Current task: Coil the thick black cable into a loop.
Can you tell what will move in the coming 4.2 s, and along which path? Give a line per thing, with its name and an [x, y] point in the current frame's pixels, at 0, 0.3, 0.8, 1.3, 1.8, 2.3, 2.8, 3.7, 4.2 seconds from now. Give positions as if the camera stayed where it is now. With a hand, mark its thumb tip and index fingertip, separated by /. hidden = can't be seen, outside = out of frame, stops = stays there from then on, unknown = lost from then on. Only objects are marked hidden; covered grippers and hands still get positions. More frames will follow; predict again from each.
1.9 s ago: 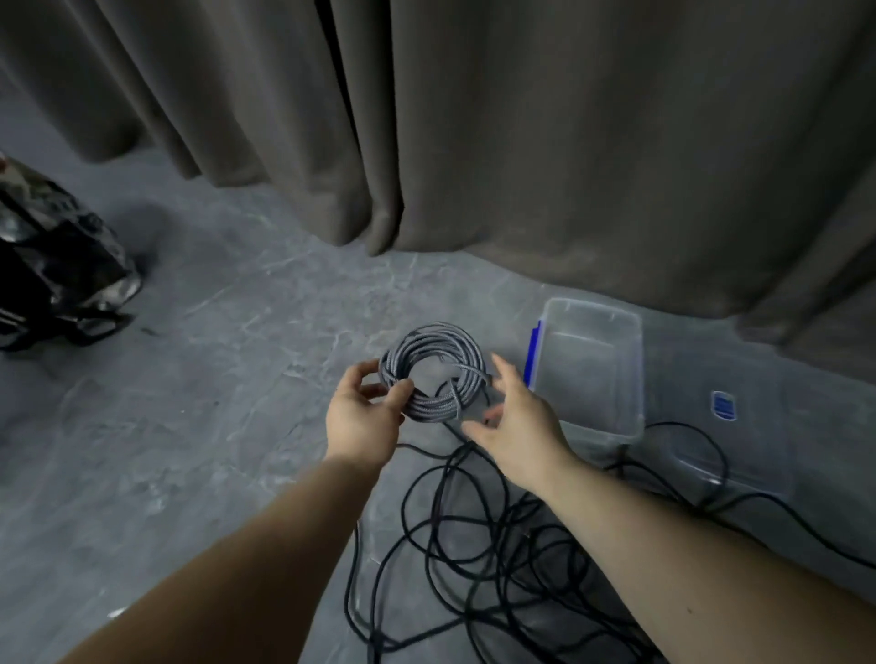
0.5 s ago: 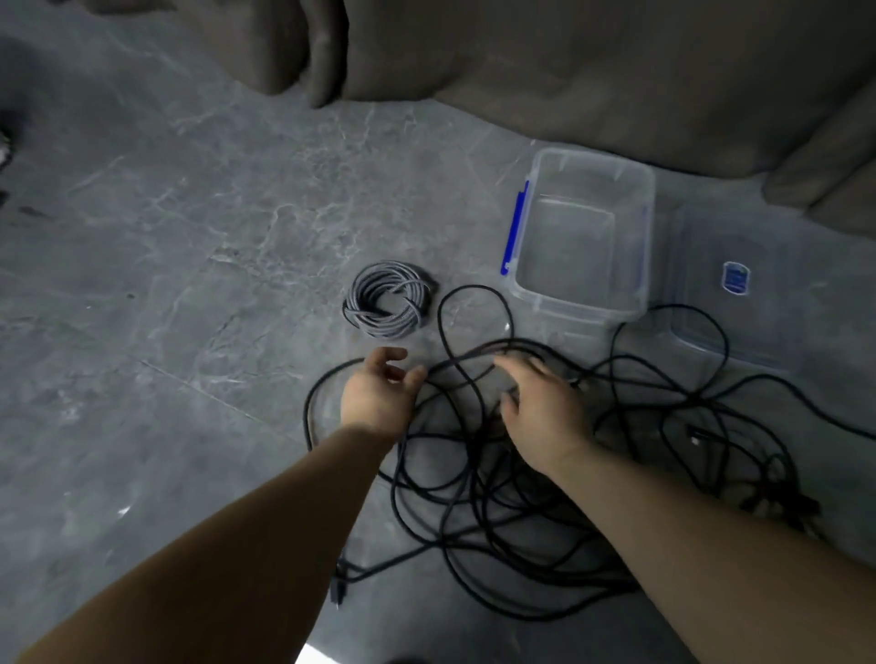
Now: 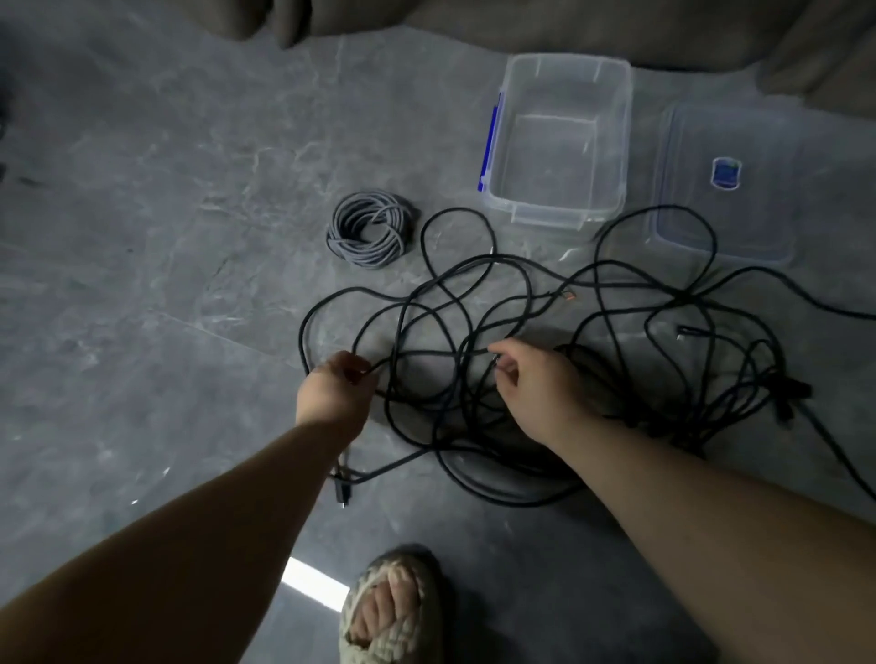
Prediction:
thick black cable: [472, 383] [472, 383] [388, 382] [367, 340] hidden hidden hidden hidden hidden
left hand: [373, 371]/[369, 366] [344, 390]/[314, 397] [355, 375]/[345, 374] [276, 204]/[254, 207] unknown
right hand: [496, 366]/[486, 342] [449, 374]/[442, 348] [406, 370]/[400, 342] [390, 190]/[401, 184] unknown

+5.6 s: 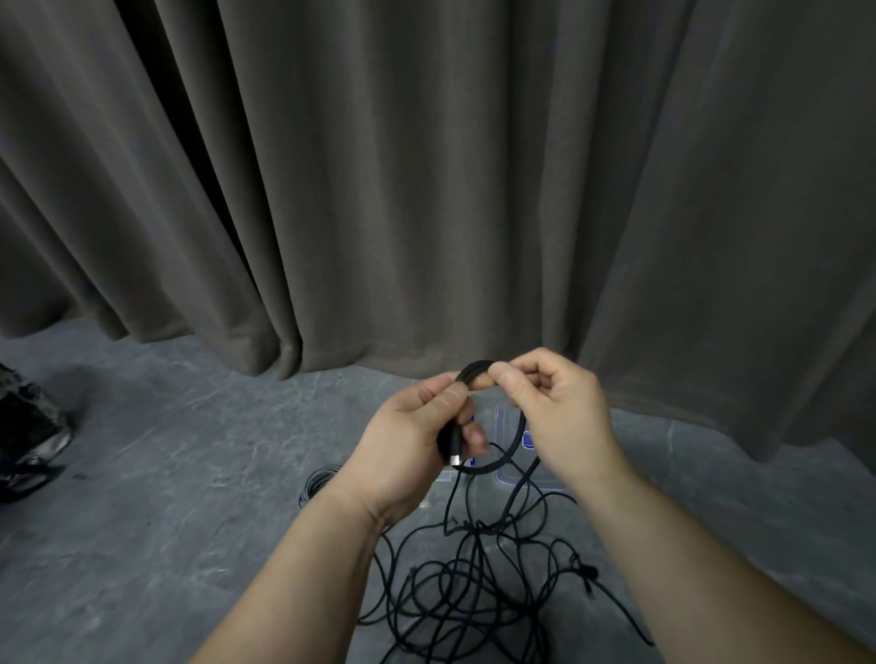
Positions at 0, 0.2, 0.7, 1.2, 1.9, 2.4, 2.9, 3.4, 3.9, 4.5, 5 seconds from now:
thick black cable: [485, 416] [487, 413] [370, 365] [422, 388] [470, 405] [472, 413] [482, 422] [489, 421] [492, 414] [382, 372] [376, 378]
left hand: [475, 386]/[494, 384] [467, 381]/[489, 390] [341, 348]/[346, 355] [416, 366]/[431, 370] [466, 389]/[479, 408] [456, 382]/[477, 405] [484, 385]/[486, 391] [481, 394]/[501, 388] [489, 393]/[504, 361] [342, 343]/[357, 332] [338, 353]/[360, 359]
right hand: [491, 365]/[495, 383] [492, 354]/[506, 386] [520, 386]/[520, 390] [473, 435]/[436, 442] [468, 420]/[491, 408] [479, 380]/[498, 366] [485, 367]/[461, 368] [493, 349]/[481, 378] [511, 335]/[481, 364] [503, 448]/[498, 435] [520, 339]/[513, 362]

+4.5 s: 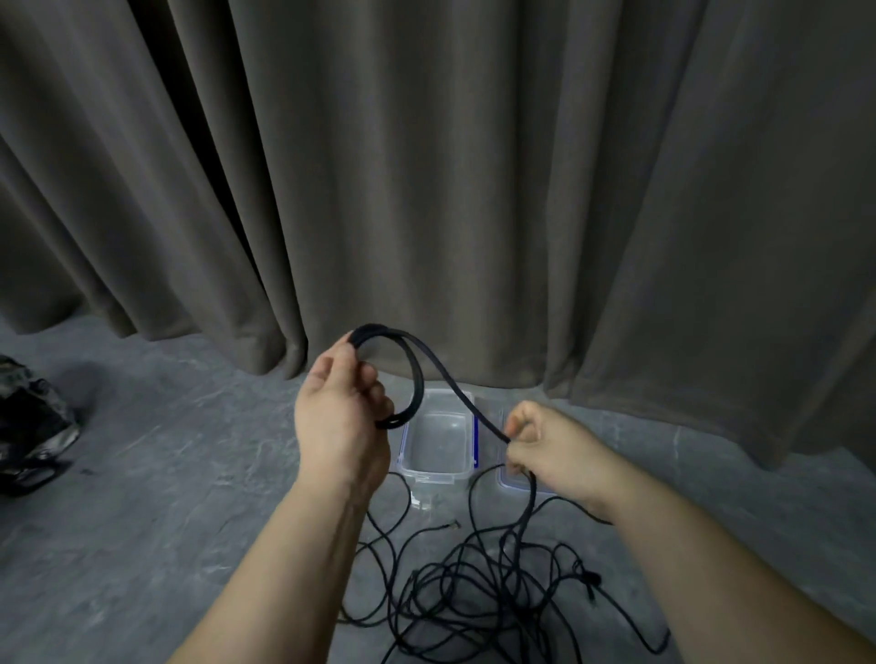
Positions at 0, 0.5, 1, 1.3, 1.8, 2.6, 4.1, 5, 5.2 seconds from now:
thick black cable: [387, 374] [381, 380] [395, 373] [399, 373] [430, 386] [477, 406] [381, 359] [431, 386] [450, 396]
left hand: [348, 344]/[362, 333] [344, 354]/[365, 360] [362, 350]/[374, 365] [378, 350]/[382, 366] [424, 371]/[423, 402] [464, 371]/[458, 398] [339, 327]/[353, 347] [413, 359]/[412, 392] [439, 364]/[434, 402]
right hand: [507, 452]/[502, 439] [525, 343]/[518, 366] [521, 371]/[525, 400] [484, 407]/[503, 434] [467, 416]/[437, 410] [485, 363]/[477, 337] [494, 440]/[490, 431] [451, 423]/[449, 430] [458, 422]/[452, 426]

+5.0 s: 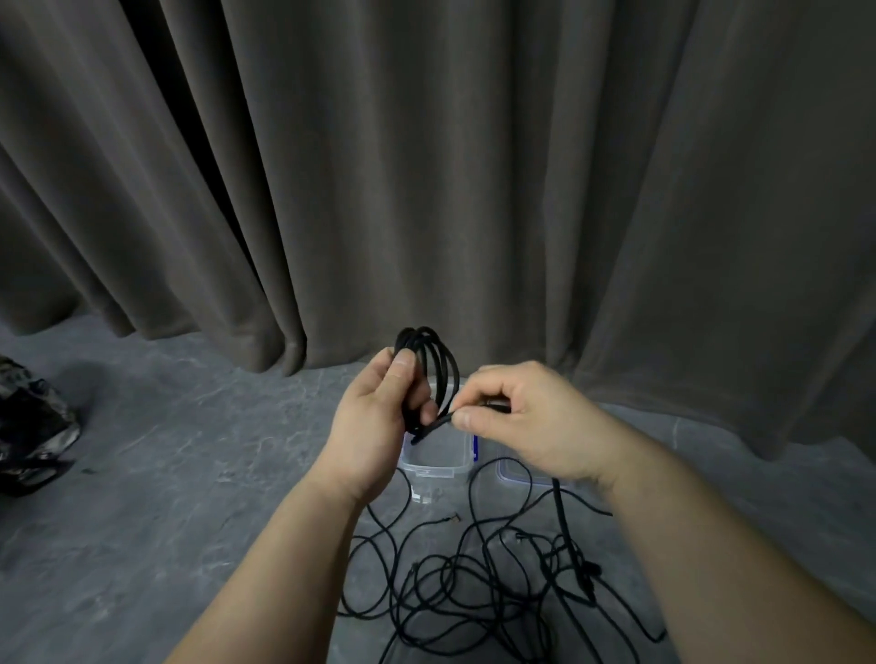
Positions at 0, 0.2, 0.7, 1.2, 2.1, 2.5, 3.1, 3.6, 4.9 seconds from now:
thick black cable: [426, 379] [445, 389] [445, 405] [453, 422] [426, 439] [443, 423] [388, 384] [409, 383] [430, 397]
left hand: [407, 352]/[407, 385] [434, 357]/[429, 395] [424, 371]/[437, 393] [429, 383]/[440, 403] [419, 399]/[441, 409] [440, 397]/[448, 401] [373, 367]/[380, 372] [408, 376]/[408, 387] [431, 386]/[438, 402]
right hand: [446, 415]/[444, 423] [453, 414]/[447, 419] [471, 387]/[472, 389] [448, 378]/[463, 382] [440, 369]/[427, 404] [449, 352]/[434, 390] [497, 423]/[490, 422] [469, 426]/[435, 419] [448, 435]/[430, 435]

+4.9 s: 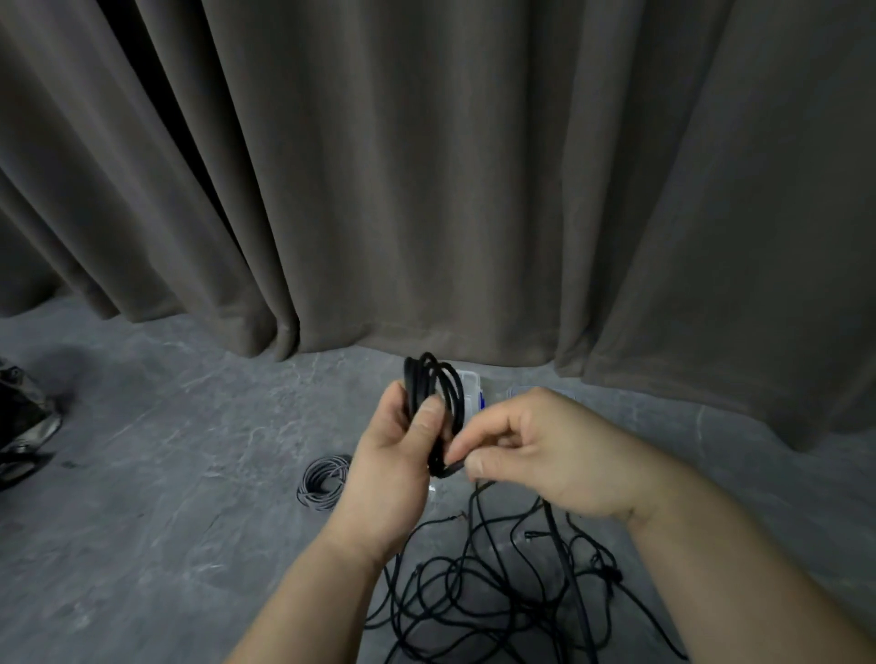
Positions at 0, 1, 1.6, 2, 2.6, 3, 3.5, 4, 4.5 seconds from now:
thick black cable: [434, 408] [459, 429] [450, 415] [440, 424] [451, 425] [447, 429] [457, 409] [395, 384] [363, 380]
left hand: [435, 392]/[444, 413] [436, 391]/[446, 417] [433, 380]/[422, 410] [442, 382]/[435, 409] [471, 423]/[469, 449] [461, 415]/[467, 443] [456, 401]/[472, 402] [367, 360]/[368, 390] [334, 361]/[336, 392]
right hand: [458, 459]/[435, 461] [459, 377]/[452, 365] [441, 397]/[457, 344] [411, 525]/[447, 333] [436, 506]/[439, 337] [427, 505]/[435, 356] [441, 471]/[454, 338] [452, 462]/[470, 396] [501, 396]/[490, 402]

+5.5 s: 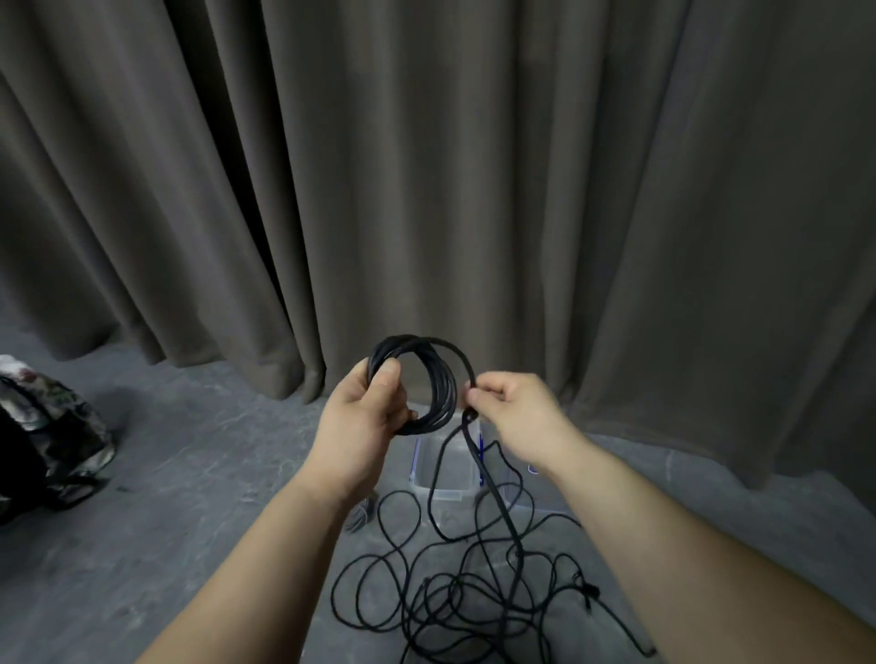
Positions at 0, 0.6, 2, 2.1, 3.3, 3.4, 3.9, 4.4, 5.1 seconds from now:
thick black cable: [413, 383] [409, 262] [368, 240] [372, 247] [420, 263] [422, 262] [391, 261] [451, 302] [476, 324]
thin black cable: [458, 596] [458, 596] [502, 285] [526, 291] [495, 627] stops
left hand: [400, 361]/[389, 386] [417, 235]/[409, 258] [364, 196]/[365, 239] [367, 207]/[365, 248] [384, 218]/[398, 240] [385, 226]/[408, 239] [374, 230]/[380, 247] [442, 265]/[449, 294] [450, 265]/[485, 289]
right hand: [466, 393]/[466, 408] [495, 240]/[490, 251] [553, 302]/[562, 322] [563, 283]/[574, 310] [552, 297]/[550, 333] [531, 318]/[528, 344] [499, 358]/[477, 353] [444, 302]/[473, 277] [477, 261]/[456, 226]

